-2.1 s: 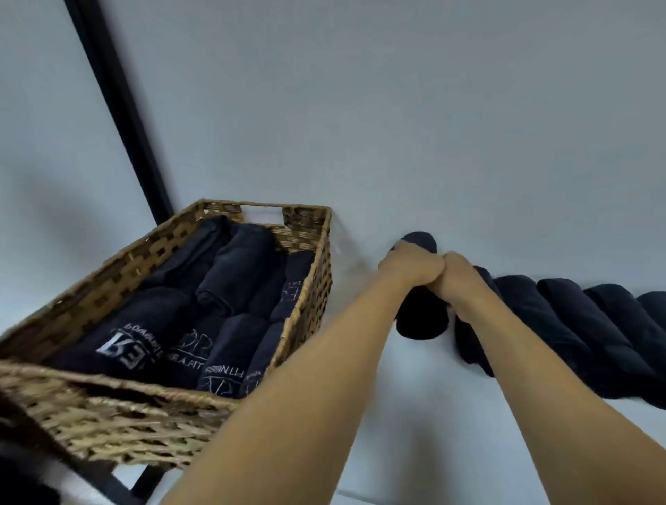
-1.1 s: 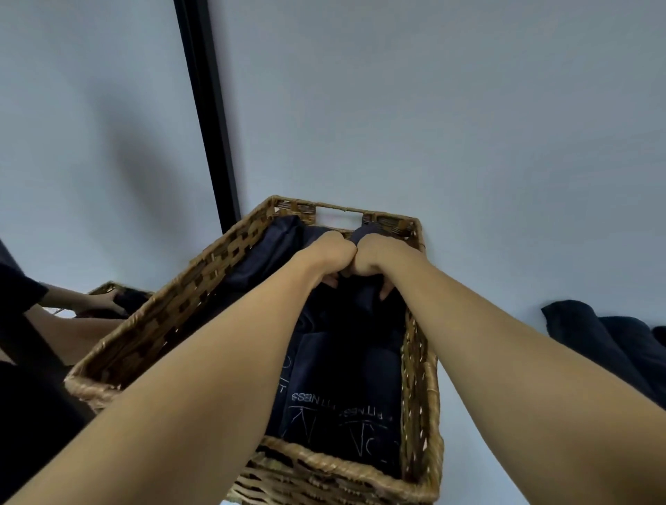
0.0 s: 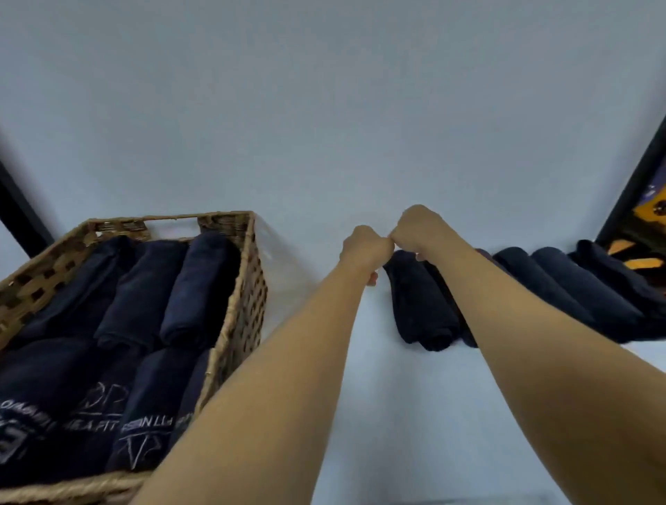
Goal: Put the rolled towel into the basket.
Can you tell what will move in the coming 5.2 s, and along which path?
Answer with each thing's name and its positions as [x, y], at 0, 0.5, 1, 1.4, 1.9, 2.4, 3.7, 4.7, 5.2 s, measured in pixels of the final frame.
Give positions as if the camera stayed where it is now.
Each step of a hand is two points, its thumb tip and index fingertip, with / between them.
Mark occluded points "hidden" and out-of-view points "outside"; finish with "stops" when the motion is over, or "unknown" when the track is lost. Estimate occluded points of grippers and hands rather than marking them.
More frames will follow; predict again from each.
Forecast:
rolled navy towel: [418, 302] [406, 305] [255, 194] [205, 260] [223, 277] [221, 288] [220, 282] stops
rolled navy towel: [456, 307] [456, 307] [456, 307] [456, 307] [456, 307] [456, 307] [457, 301] [149, 250] [178, 270]
left hand: [388, 250]/[380, 254] [396, 295]/[398, 297] [250, 166]/[259, 170] [190, 245]/[205, 239] [206, 267]/[224, 261] [228, 272]/[218, 279] [452, 294]/[447, 301] [128, 234]/[154, 237] [150, 255]/[152, 245]
right hand: [400, 240]/[402, 244] [398, 281]/[409, 297] [258, 159]/[269, 173] [202, 226]/[219, 228] [215, 232]/[219, 221] [223, 235]/[225, 246] [451, 275]/[461, 286] [154, 206]/[190, 183] [155, 229]/[162, 217]

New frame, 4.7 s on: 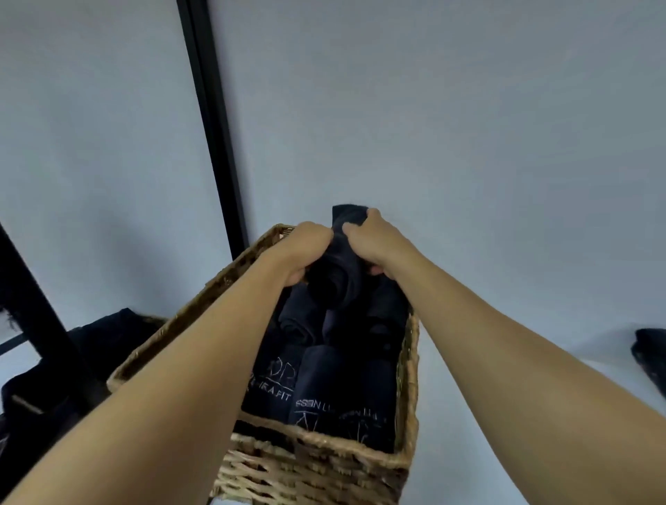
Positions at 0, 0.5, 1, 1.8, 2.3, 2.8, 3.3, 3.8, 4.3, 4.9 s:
rolled navy towel: [340, 260] [346, 280] [342, 292] [342, 275] stops
rolled navy towel: [652, 356] [652, 356] [652, 356] [652, 356] [653, 389] [466, 242] [292, 255] [294, 279] [309, 277] [289, 265]
left hand: [326, 244]/[340, 250] [327, 263]/[325, 255] [326, 277]/[323, 284] outside outside [478, 201]/[461, 206] [281, 228]/[288, 238] [285, 243]/[288, 235] [301, 233]/[308, 235] outside
right hand: [347, 224]/[369, 208] [334, 242]/[336, 232] [332, 251]/[340, 252] outside outside [493, 197]/[497, 187] [296, 221]/[301, 213] [294, 246]/[293, 248] [315, 226]/[313, 213] outside

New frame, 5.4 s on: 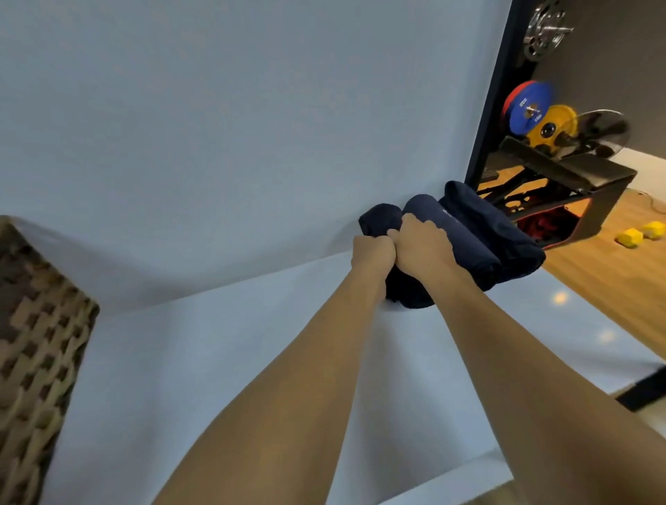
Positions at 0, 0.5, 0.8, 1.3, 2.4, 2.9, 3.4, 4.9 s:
rolled navy towel: [396, 258] [90, 267] hidden outside outside stops
rolled navy towel: [456, 239] [456, 239] [456, 239] [456, 239] [456, 239] [456, 239] [417, 241] outside
left hand: [391, 252]/[391, 245] [100, 189]/[112, 189] outside outside [13, 297]/[38, 269] [430, 243]/[432, 247] [405, 232]/[409, 228] outside
right hand: [395, 229]/[405, 227] [93, 194]/[158, 163] unknown

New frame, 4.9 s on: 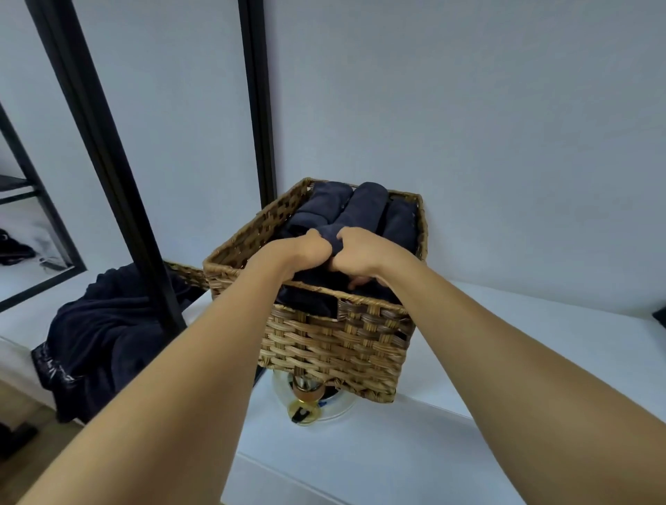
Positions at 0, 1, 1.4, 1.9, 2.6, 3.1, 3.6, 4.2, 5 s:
rolled navy towel: [329, 260] [329, 276] stops
rolled navy towel: [660, 315] [660, 315] [660, 315] outside [552, 208] [371, 245] [369, 241] [281, 244] [289, 254]
left hand: [331, 240]/[323, 234] [494, 216]/[487, 224] outside outside [575, 172]/[542, 190] [390, 204]/[389, 228] [381, 215]/[388, 228] [281, 205]/[283, 214] [281, 240]/[274, 243]
right hand: [332, 266]/[333, 254] [510, 229]/[496, 205] outside outside [524, 182]/[516, 181] [372, 214]/[390, 207] [376, 208]/[380, 212] [283, 212]/[310, 198] [295, 230]/[302, 212]

